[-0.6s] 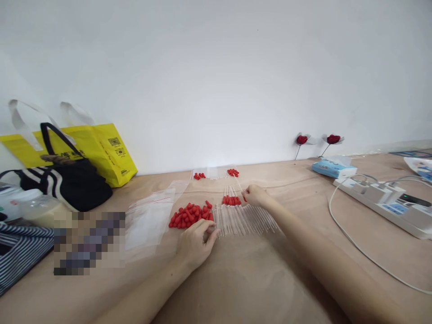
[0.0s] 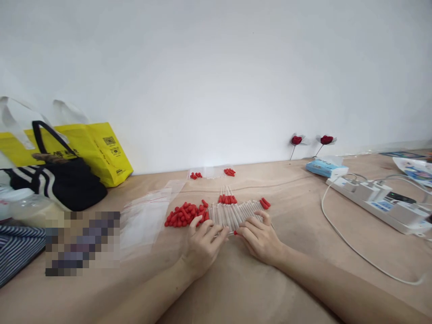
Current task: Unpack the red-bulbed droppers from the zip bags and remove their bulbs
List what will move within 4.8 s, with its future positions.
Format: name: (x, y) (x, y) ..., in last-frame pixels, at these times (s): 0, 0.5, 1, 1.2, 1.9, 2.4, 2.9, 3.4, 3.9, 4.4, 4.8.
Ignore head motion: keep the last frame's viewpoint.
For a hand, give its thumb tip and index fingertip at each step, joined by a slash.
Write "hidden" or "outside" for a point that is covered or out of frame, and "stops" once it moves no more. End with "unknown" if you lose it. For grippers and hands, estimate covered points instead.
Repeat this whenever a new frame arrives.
red dropper bulb: (236, 232) (235, 234) (239, 232) (249, 214) (266, 207) (269, 213) stops
clear dropper tube: (228, 233) (228, 234) (229, 233) (220, 224) (218, 217) (217, 213) hidden hidden hidden hidden hidden
red dropper bulb: hidden hidden hidden hidden (231, 200) (231, 200) (231, 200) (229, 201) (242, 230) (236, 237) (236, 241)
clear dropper tube: hidden hidden hidden hidden hidden hidden (229, 190) (228, 192) (228, 230) (228, 237) (228, 241)
left hand: (226, 236)/(230, 231) (226, 234)/(225, 237) (220, 231)/(222, 236) (214, 225)/(217, 228) unknown
right hand: (241, 232)/(239, 235) (239, 235)/(237, 234) (245, 232)/(241, 234) (252, 215)/(250, 215) (268, 205)/(272, 207) (266, 208)/(273, 216) (241, 200)/(244, 204) (233, 198)/(236, 203) (248, 227)/(248, 230) (236, 239)/(235, 235) (240, 241)/(239, 242)

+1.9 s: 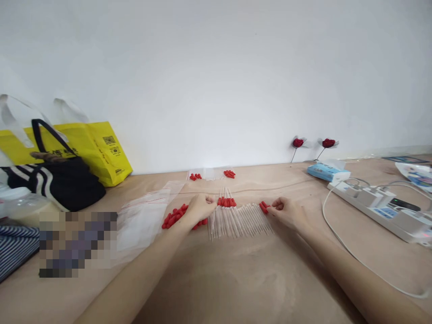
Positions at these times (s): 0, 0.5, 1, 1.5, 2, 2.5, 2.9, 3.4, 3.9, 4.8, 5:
red dropper bulb: (231, 202) (231, 202) (231, 202) (228, 204) (241, 234) (234, 242) (235, 246) (254, 217) (279, 214) (274, 216) (275, 216)
clear dropper tube: hidden hidden (229, 192) (227, 194) (227, 234) (226, 242) (226, 245) (211, 224) (217, 211) hidden hidden
right hand: (268, 208)/(272, 210) (266, 212)/(273, 220) (240, 203)/(243, 207) (232, 201)/(236, 205) (248, 231)/(247, 235) (235, 244)/(234, 239) (238, 246)/(237, 247) (256, 218)/(253, 217) (277, 210)/(279, 216) (273, 208)/(274, 217) (274, 205)/(275, 215)

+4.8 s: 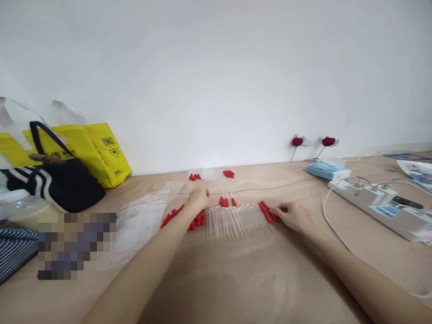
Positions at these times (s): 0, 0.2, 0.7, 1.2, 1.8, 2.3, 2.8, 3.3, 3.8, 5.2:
red dropper bulb: hidden hidden (221, 202) (231, 235) (229, 249) (227, 257) (240, 236) (274, 211) (275, 213) (277, 218)
clear dropper tube: hidden hidden (210, 203) (211, 228) (220, 250) (219, 257) (210, 246) (236, 217) (240, 218) hidden
left hand: (211, 199)/(210, 200) (211, 197)/(206, 197) (214, 208)/(214, 211) (226, 231)/(224, 231) (222, 250)/(223, 250) (218, 256)/(217, 259) (204, 247)/(211, 247) (238, 208)/(237, 205) (242, 211)/(244, 210) unknown
right hand: (272, 208)/(274, 217) (274, 205)/(275, 215) (265, 209)/(262, 208) (228, 238)/(227, 236) (233, 250)/(230, 248) (235, 255)/(234, 260) (247, 235)/(241, 234) (275, 205)/(279, 212) (272, 207)/(277, 216) (278, 203)/(280, 212)

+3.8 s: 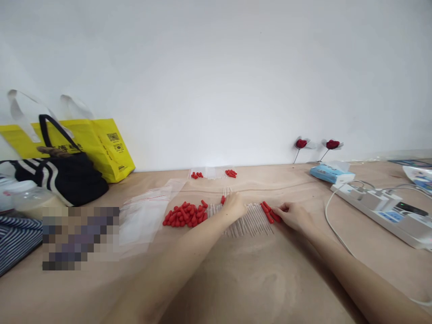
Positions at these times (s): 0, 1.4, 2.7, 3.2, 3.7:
red dropper bulb: (223, 200) (223, 200) (209, 243) (184, 205) hidden
clear dropper tube: (224, 191) (224, 191) (224, 244) (253, 210) (252, 213)
right hand: (273, 208)/(278, 217) (280, 204)/(281, 213) (232, 243)/(232, 244) (259, 220)/(246, 205) (258, 222)/(249, 215)

